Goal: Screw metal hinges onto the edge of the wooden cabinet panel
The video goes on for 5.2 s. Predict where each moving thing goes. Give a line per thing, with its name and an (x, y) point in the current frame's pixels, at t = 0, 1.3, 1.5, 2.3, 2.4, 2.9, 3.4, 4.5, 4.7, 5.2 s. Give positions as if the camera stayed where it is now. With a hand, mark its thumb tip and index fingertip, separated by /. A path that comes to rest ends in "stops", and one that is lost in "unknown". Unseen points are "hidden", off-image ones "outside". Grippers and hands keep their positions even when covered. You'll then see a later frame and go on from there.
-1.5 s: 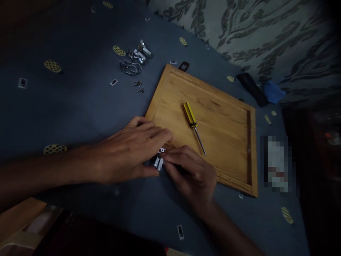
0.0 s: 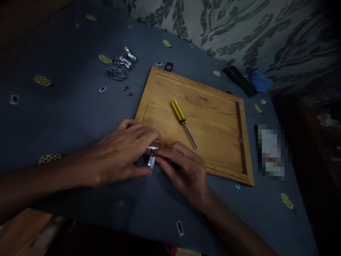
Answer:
yellow and black screwdriver: (183, 122) (183, 122) (183, 122) (183, 122) (183, 122) (183, 122) (183, 122) (197, 109) (246, 104) hidden
left hand: (150, 164)/(154, 152) (151, 165)/(154, 152) (150, 166)/(154, 151) (149, 165)/(154, 152) (149, 165)/(155, 152) (150, 164)/(155, 151) (150, 166)/(154, 151) (147, 165)/(156, 144) (148, 166)/(156, 144) (148, 166)/(153, 145)
right hand: (156, 156)/(150, 155) (155, 154)/(155, 159) (155, 155)/(154, 158) (155, 156)/(154, 159) (155, 156)/(154, 158) (155, 156)/(152, 158) (155, 156)/(146, 156) (191, 120)/(190, 106) (206, 125)/(234, 97) unknown

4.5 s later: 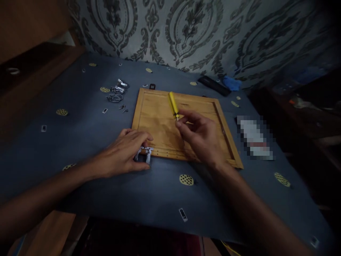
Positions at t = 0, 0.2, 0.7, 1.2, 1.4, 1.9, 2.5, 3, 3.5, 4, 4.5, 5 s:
yellow and black screwdriver: (176, 114) (191, 105) (200, 121) (182, 137) (181, 137) (178, 138) (173, 135) (176, 135) (175, 136) (165, 131) (164, 128) (164, 128)
right hand: (174, 122)/(172, 113) (175, 122)/(188, 102) (193, 112)/(181, 112) (180, 129)/(167, 135) (178, 130)/(167, 136) (167, 137)/(161, 142) (152, 136)/(159, 143) (163, 132)/(162, 139) (159, 133)/(161, 141) (150, 137)/(155, 142) (153, 134)/(160, 142) (146, 139)/(165, 141)

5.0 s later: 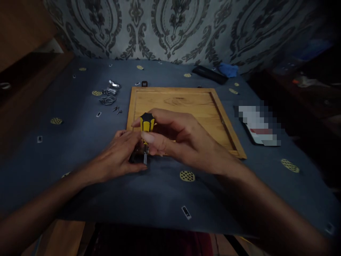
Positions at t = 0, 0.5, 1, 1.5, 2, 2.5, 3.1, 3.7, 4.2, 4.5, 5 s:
yellow and black screwdriver: (147, 127) (144, 126) (148, 127) (151, 130) (164, 117) (157, 120) (153, 123) stops
right hand: (129, 141)/(152, 141) (135, 136)/(136, 131) (139, 139)/(138, 130) (140, 142)/(145, 139) (135, 125)/(166, 123) (133, 129)/(166, 128) (139, 134)/(145, 128) (132, 139)/(155, 133) (135, 136)/(156, 131) (140, 138)/(145, 131) (139, 137)/(149, 134)

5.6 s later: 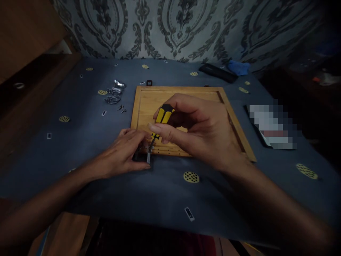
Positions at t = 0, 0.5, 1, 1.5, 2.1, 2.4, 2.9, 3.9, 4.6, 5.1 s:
yellow and black screwdriver: (161, 120) (158, 121) (156, 128) (152, 131) (160, 127) (156, 129) (159, 131) (162, 120) (160, 123) (160, 126)
right hand: (142, 126)/(165, 130) (135, 131)/(168, 133) (139, 143)/(151, 136) (141, 141)/(144, 136) (138, 142)/(154, 131) (147, 139)/(145, 131) (146, 142)/(148, 135) (143, 126)/(160, 126) (136, 132)/(160, 130) (136, 138)/(158, 130)

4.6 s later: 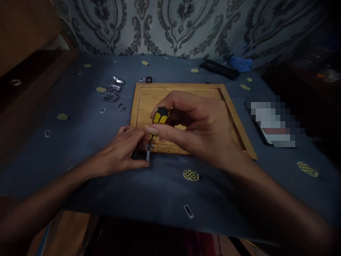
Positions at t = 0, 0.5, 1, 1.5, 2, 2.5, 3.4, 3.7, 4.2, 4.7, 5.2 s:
yellow and black screwdriver: (159, 119) (160, 123) (162, 117) (159, 119) (157, 127) (161, 118) (160, 120) (159, 120) (158, 124) (160, 126) (157, 131)
left hand: (150, 160)/(146, 146) (150, 160)/(151, 142) (150, 161)/(147, 145) (150, 161)/(149, 144) (150, 159)/(149, 143) (149, 161)/(150, 143) (150, 160)/(154, 140) (150, 161)/(151, 143) (150, 160)/(149, 145) (150, 160)/(150, 144) (152, 161)/(147, 149)
right hand: (133, 129)/(159, 127) (134, 135)/(157, 127) (135, 127)/(163, 127) (131, 128)/(167, 130) (139, 138)/(153, 135) (135, 123)/(169, 129) (140, 125)/(168, 132) (131, 129)/(166, 131) (140, 140)/(148, 127) (140, 143)/(147, 130) (139, 141)/(157, 141)

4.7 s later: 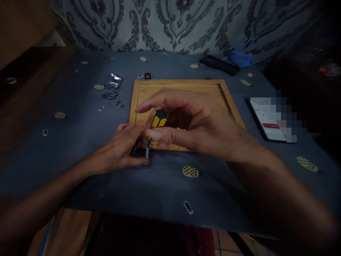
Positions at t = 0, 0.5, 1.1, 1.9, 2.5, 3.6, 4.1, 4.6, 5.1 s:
yellow and black screwdriver: (158, 122) (155, 126) (155, 125) (159, 114) (158, 124) (154, 124) (161, 117) (159, 119) (156, 122)
right hand: (138, 139)/(144, 126) (137, 138)/(155, 137) (134, 133)/(164, 133) (134, 123)/(167, 126) (142, 136)/(156, 137) (133, 132)/(159, 133) (129, 125)/(166, 127) (130, 125)/(164, 128) (133, 130)/(156, 129)

